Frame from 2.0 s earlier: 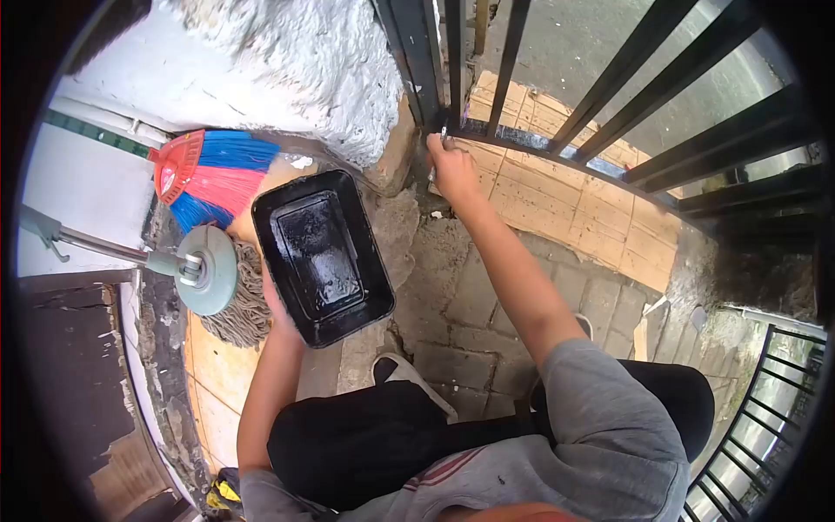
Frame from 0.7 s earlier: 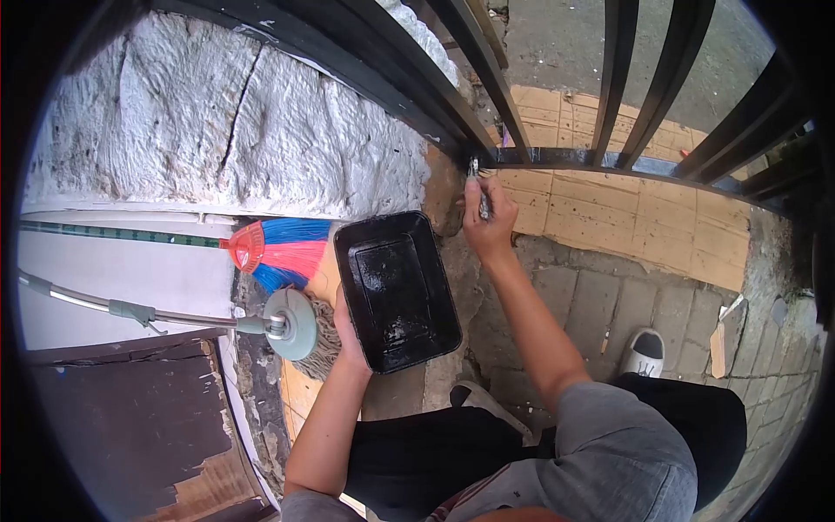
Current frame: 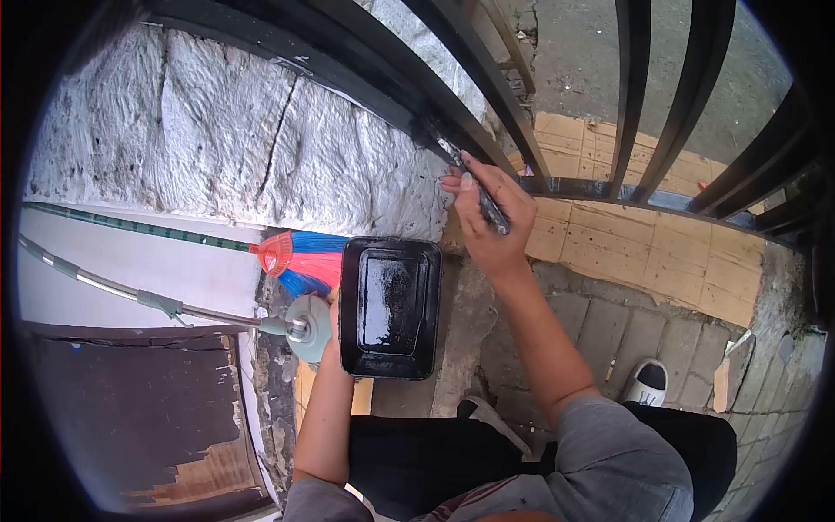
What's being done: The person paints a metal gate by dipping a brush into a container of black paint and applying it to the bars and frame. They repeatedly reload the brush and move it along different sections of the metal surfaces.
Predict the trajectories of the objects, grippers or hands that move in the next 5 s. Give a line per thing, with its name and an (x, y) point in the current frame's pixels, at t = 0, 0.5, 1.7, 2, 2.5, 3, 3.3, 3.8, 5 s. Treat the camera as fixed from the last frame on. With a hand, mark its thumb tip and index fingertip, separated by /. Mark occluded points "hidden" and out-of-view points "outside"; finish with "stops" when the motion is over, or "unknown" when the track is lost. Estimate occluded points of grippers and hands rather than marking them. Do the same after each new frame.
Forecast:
paint brush: (465, 172) (418, 173) (435, 153) (441, 166) (383, 122) (395, 134) (499, 205) (496, 204) (475, 188)
right hand: (464, 183)/(464, 156) (421, 188)/(423, 152) (424, 166)/(432, 127) (433, 171)/(441, 140) (384, 141)/(389, 95) (397, 150)/(399, 106) (497, 208)/(497, 192) (493, 205)/(493, 187) (485, 202)/(476, 177)

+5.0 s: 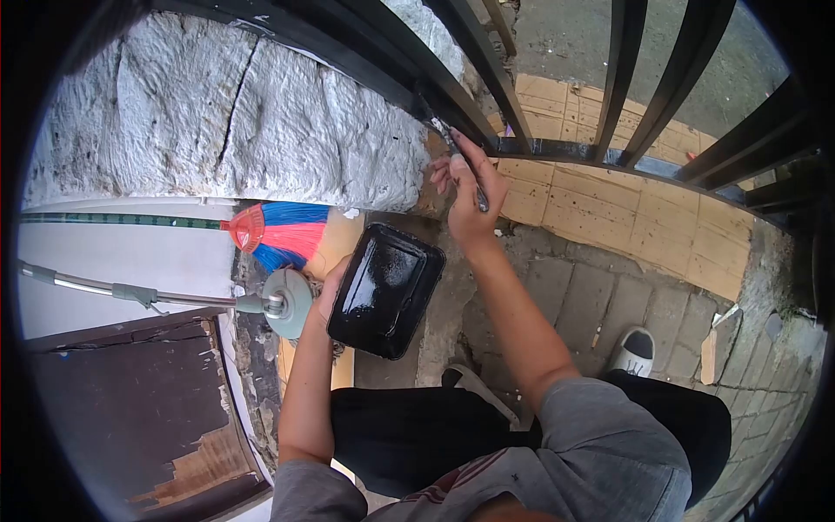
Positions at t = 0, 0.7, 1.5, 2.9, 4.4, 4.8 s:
black plastic paint tray: (386, 291) (388, 286) (405, 228) (405, 263) (435, 280) (434, 297)
paint brush: (451, 146) (414, 119) (448, 255) outside hidden hidden
left hand: (354, 255)/(374, 258) (357, 245)/(379, 247) (341, 207)/(393, 194) (366, 224)/(400, 219) (424, 189)/(474, 222) (440, 214)/(486, 222)
right hand: (463, 161)/(453, 134) (429, 134)/(415, 105) (446, 256)/(447, 251) unknown

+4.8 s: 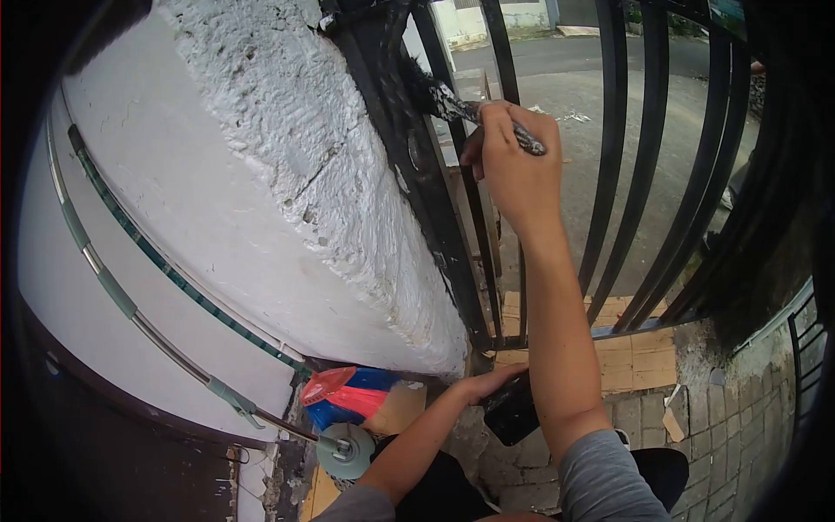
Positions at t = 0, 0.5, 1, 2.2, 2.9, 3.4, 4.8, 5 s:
black plastic paint tray: (513, 408) (514, 413) (518, 399) (476, 414) (474, 421) (490, 403) (508, 399) (505, 398)
paint brush: (472, 112) (467, 62) (498, 221) (489, 281) (518, 338) (510, 314) (510, 291) (506, 301)
left hand: (525, 363)/(529, 372) (524, 364)/(531, 374) (521, 358)/(530, 379) (473, 382)/(476, 390) (486, 394)/(479, 410) (497, 373)/(496, 390) (508, 368)/(511, 385) (495, 373)/(504, 388)
right hand: (478, 105)/(469, 126) (467, 45)/(439, 67) (505, 211)/(498, 225) (494, 288)/(490, 294) (519, 335)/(514, 344) (514, 329)/(513, 308) (511, 295)/(514, 294) (509, 305)/(513, 304)

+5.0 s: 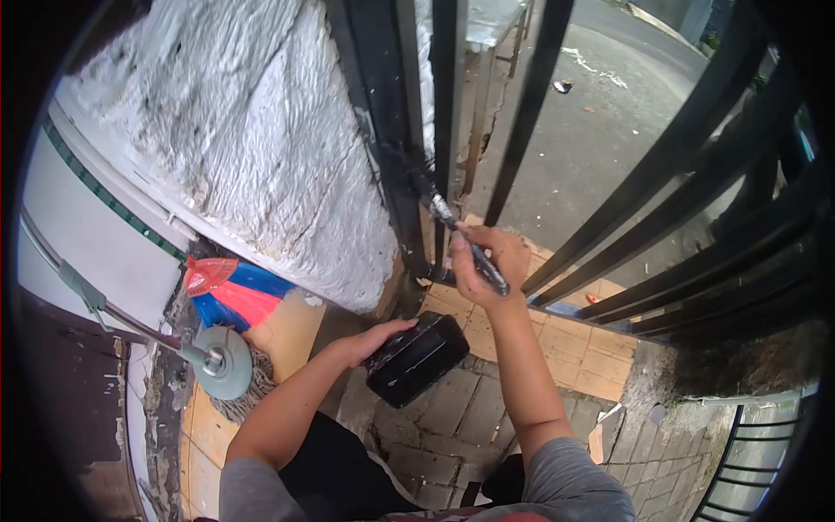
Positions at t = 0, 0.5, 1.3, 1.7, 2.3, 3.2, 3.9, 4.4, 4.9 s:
black plastic paint tray: (417, 359) (396, 381) (397, 389) (460, 382) (472, 420) (475, 423) (448, 396) (411, 368) (396, 364)
paint brush: (457, 228) (467, 178) (434, 196) (447, 87) (413, 104) (404, 153) (397, 242) (405, 262) (400, 239)
left hand: (414, 321)/(421, 342) (390, 345)/(399, 359) (402, 357)/(406, 369) (454, 340)/(471, 362) (489, 387)/(495, 394) (490, 391)/(495, 388) (463, 365)/(465, 366) (422, 331)/(429, 343) (410, 325)/(415, 342)
right hand: (459, 237)/(467, 238) (464, 184)/(469, 147) (428, 193)/(434, 184) (439, 76)/(443, 66) (396, 86)/(413, 94) (391, 144)/(404, 140) (402, 240)/(391, 222) (409, 266)/(398, 247) (412, 249)/(392, 223)

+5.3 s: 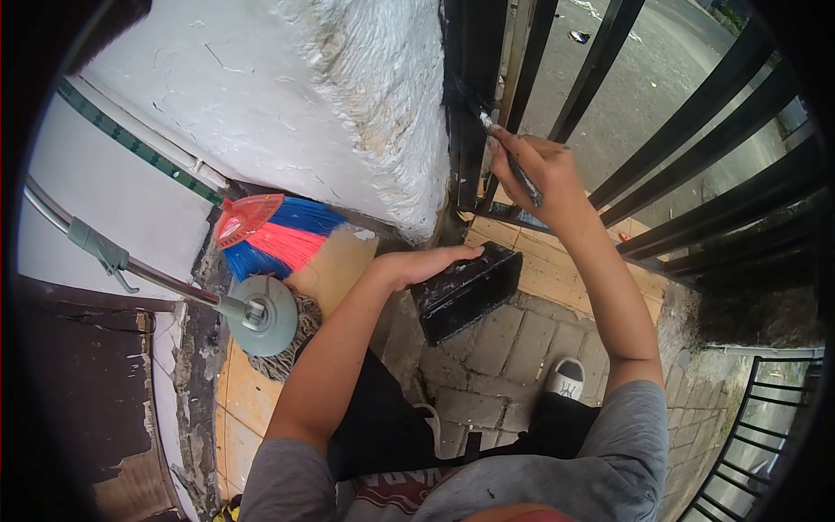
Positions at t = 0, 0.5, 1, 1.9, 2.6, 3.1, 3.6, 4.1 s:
black plastic paint tray: (467, 292) (464, 303) (441, 297) (438, 292) (442, 289) (437, 293) stops
paint brush: (501, 146) (497, 178) (513, 166) (495, 217) (486, 207) (484, 206) (480, 211) (475, 217)
left hand: (485, 248)/(479, 265) (484, 261)/(475, 283) (458, 256)/(452, 275) (456, 253)/(447, 272) (461, 249)/(455, 268) (455, 254)/(445, 274) stops
right hand: (496, 160)/(492, 128) (504, 195)/(496, 169) (512, 179)/(505, 152) (500, 235)/(496, 211) (492, 214)/(484, 199) (482, 214)/(478, 198) (490, 221)/(483, 208) (479, 229)/(473, 217)

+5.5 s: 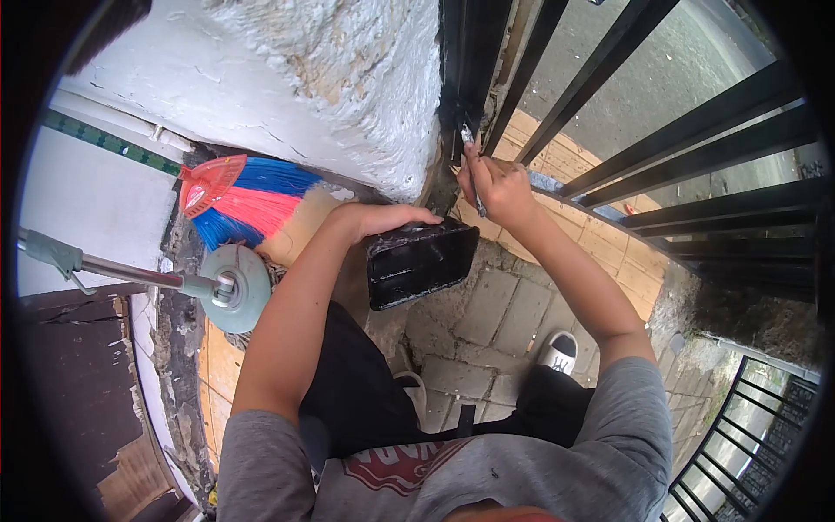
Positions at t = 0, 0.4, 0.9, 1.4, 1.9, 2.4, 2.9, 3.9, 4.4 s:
paint brush: (471, 158) (485, 139) (473, 143) (459, 138) (459, 175) (461, 169) (464, 167) (466, 168) (451, 171)
right hand: (467, 165)/(470, 142) (471, 142)/(473, 122) (470, 150)/(468, 122) (453, 156)/(454, 127) (458, 190)/(459, 175) (456, 181)/(458, 166) (458, 183)/(466, 166) (468, 184)/(463, 173) (453, 186)/(450, 177)

